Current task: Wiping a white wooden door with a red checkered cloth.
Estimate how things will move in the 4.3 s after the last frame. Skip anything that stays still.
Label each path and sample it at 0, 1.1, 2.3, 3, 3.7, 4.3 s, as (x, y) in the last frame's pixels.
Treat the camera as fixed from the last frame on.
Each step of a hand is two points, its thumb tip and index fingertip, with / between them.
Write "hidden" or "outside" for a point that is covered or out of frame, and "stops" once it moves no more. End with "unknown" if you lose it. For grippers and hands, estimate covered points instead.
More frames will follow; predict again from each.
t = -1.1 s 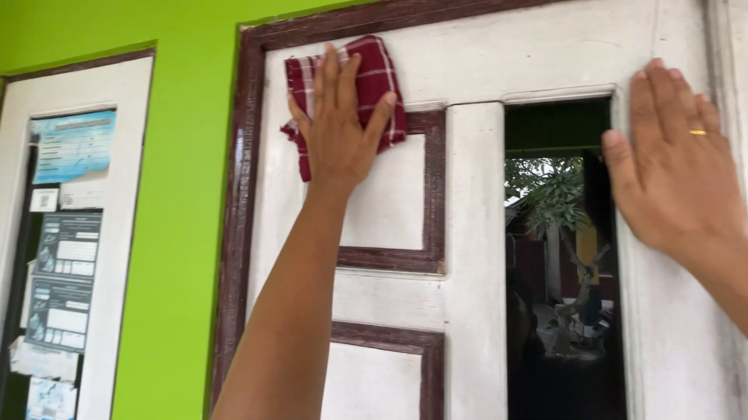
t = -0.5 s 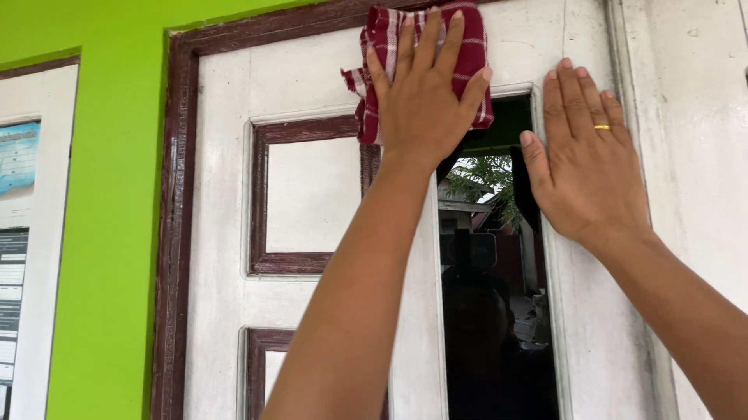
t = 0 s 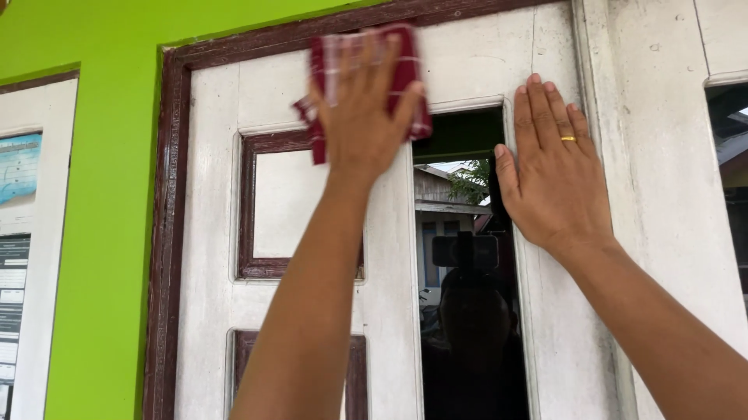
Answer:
red checkered cloth: (365, 90) (378, 81) (199, 175) (172, 266) (273, 269) (216, 247)
left hand: (429, 88)/(401, 36) (428, 88)/(417, 39) (242, 183)/(228, 139) (216, 273)/(204, 223) (324, 276)/(297, 220) (267, 244)/(240, 199)
right hand: (502, 145)/(526, 88) (515, 152)/(538, 106) (503, 208)/(521, 158) (502, 250)/(522, 186) (499, 276)/(517, 212) (504, 282)/(524, 220)

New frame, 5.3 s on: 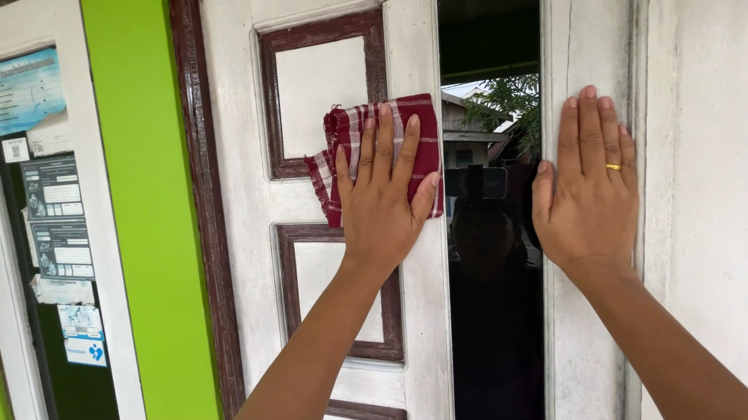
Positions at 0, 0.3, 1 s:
red checkered cloth: (378, 159) (381, 89) (390, 126)
left hand: (435, 170)/(413, 116) (443, 94)/(413, 35) (450, 134)/(423, 77)

